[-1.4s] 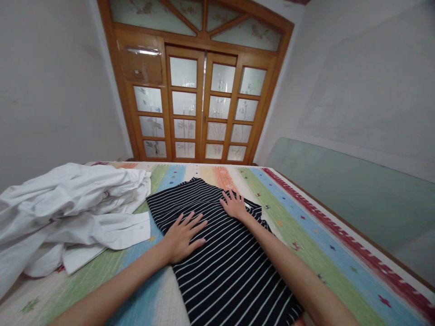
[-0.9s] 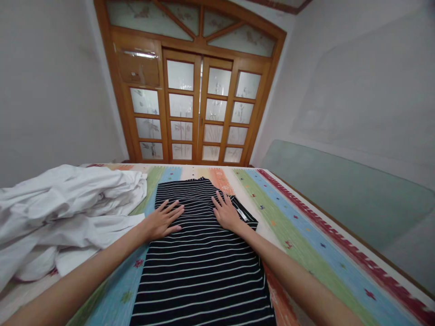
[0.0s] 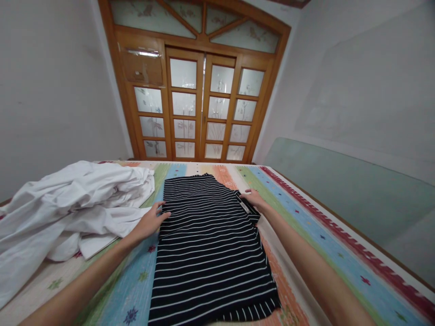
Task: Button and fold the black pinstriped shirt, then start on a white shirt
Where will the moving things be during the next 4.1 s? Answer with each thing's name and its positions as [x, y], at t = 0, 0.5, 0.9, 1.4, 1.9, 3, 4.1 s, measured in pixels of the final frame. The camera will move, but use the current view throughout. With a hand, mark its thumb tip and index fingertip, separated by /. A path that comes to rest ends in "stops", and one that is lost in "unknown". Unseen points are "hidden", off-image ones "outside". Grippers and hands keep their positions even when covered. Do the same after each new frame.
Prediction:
left hand: [171, 211]/[167, 203] [177, 215]/[173, 203] [174, 213]/[173, 204] [172, 207]/[170, 203] [168, 207]/[162, 208] [172, 201]/[170, 202] [199, 211]/[200, 205]
right hand: [240, 196]/[243, 192] [231, 210]/[225, 198] [235, 202]/[231, 192] [234, 200]/[234, 195] [238, 202]/[243, 203] [241, 200]/[244, 201] [221, 215]/[221, 200]

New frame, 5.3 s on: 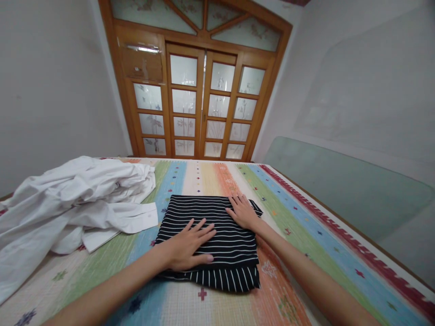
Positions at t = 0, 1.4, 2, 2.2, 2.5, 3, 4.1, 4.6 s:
black pinstriped shirt: [211, 235] [212, 234] [212, 233] [213, 233] [215, 226] [216, 223] [227, 212] [230, 214]
left hand: [210, 259]/[218, 231] [213, 226]/[215, 206] [216, 217]/[217, 202] [214, 218]/[215, 203] [209, 219]/[207, 203] [206, 230]/[204, 212] [207, 239]/[209, 219] [206, 236]/[202, 214]
right hand: [225, 209]/[227, 197] [218, 209]/[214, 194] [227, 244]/[224, 222] [230, 243]/[225, 221] [234, 229]/[228, 212] [218, 243]/[216, 217] [254, 241]/[247, 237] [210, 207]/[212, 197]

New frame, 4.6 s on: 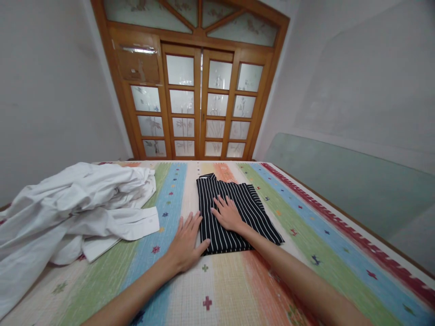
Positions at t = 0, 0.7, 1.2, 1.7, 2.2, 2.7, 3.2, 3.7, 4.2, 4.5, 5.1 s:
black pinstriped shirt: [232, 216] [231, 214] [231, 212] [243, 207] [270, 199] [274, 198] [278, 197] stops
white shirt: [68, 208] [68, 208] [68, 208] [68, 208] [68, 208] [68, 208] [68, 208] [68, 208] [68, 208] [68, 208] [21, 221]
left hand: [208, 241]/[204, 218] [207, 237]/[203, 220] [201, 228]/[199, 232] [203, 231]/[202, 231] [206, 236]/[204, 226] [206, 236]/[205, 227] [205, 236]/[205, 227] [205, 238]/[204, 226] [204, 238]/[203, 226] [204, 240]/[205, 225] [204, 245]/[208, 230]
right hand: [211, 209]/[214, 199] [219, 208]/[218, 199] [193, 220]/[192, 209] [214, 213]/[209, 200] [239, 204]/[236, 193] unknown

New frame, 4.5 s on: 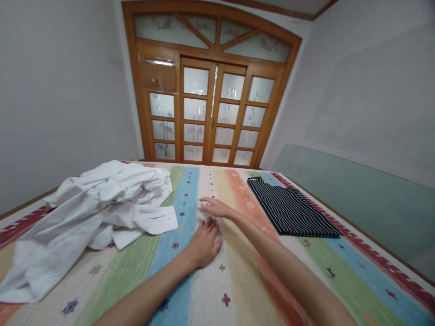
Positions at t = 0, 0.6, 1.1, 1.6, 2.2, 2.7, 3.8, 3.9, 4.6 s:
white shirt: [92, 210] [103, 215] [198, 193] [212, 201] [212, 200] [211, 200] [209, 222] [209, 222] [211, 259]
left hand: [220, 241]/[220, 227] [220, 246]/[222, 232] [224, 248]/[229, 245] [210, 231]/[211, 219] [186, 210]/[198, 200] [184, 202]/[190, 202] [188, 230]/[181, 241] [184, 226]/[178, 234] unknown
right hand: [199, 208]/[196, 201] [177, 197]/[176, 204] [278, 163]/[273, 161] [235, 226]/[234, 215] [213, 222]/[209, 212] [216, 212]/[212, 213] [230, 213]/[228, 208] [229, 216]/[229, 213] [202, 225]/[198, 223]

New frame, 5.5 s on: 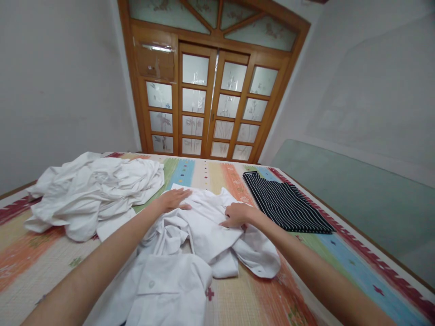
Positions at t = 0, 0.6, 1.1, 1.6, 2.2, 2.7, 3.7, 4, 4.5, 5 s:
left hand: [189, 207]/[192, 196] [181, 197]/[181, 193] [182, 200]/[179, 194] [173, 199]/[177, 194] [173, 199]/[175, 199] [172, 196]/[175, 197] [167, 191]/[162, 194] [167, 191]/[167, 188] [167, 188]/[165, 194] [177, 184]/[178, 182]
right hand: [219, 228]/[230, 223] [219, 203]/[218, 200] [227, 200]/[228, 194] [235, 201]/[231, 198] [233, 202]/[232, 202] [234, 204]/[232, 204] [236, 201]/[236, 201] [238, 195]/[240, 197] [240, 192]/[242, 193] [230, 188]/[229, 188]

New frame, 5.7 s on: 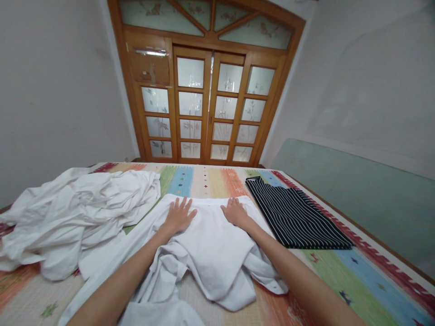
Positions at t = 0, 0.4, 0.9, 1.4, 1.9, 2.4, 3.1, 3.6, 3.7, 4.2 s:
white shirt: [190, 258] [192, 246] [192, 237] [192, 236] [193, 236] [193, 235] [182, 238] [182, 238] [181, 238] [178, 241]
left hand: [195, 211]/[191, 201] [197, 203]/[192, 195] [198, 198]/[193, 190] [197, 197]/[193, 190] unknown
right hand: [222, 207]/[229, 200] [221, 201]/[228, 194] [220, 196]/[226, 189] [219, 196]/[226, 189] [219, 195]/[227, 188] [218, 199]/[225, 189] [221, 195]/[224, 193] unknown

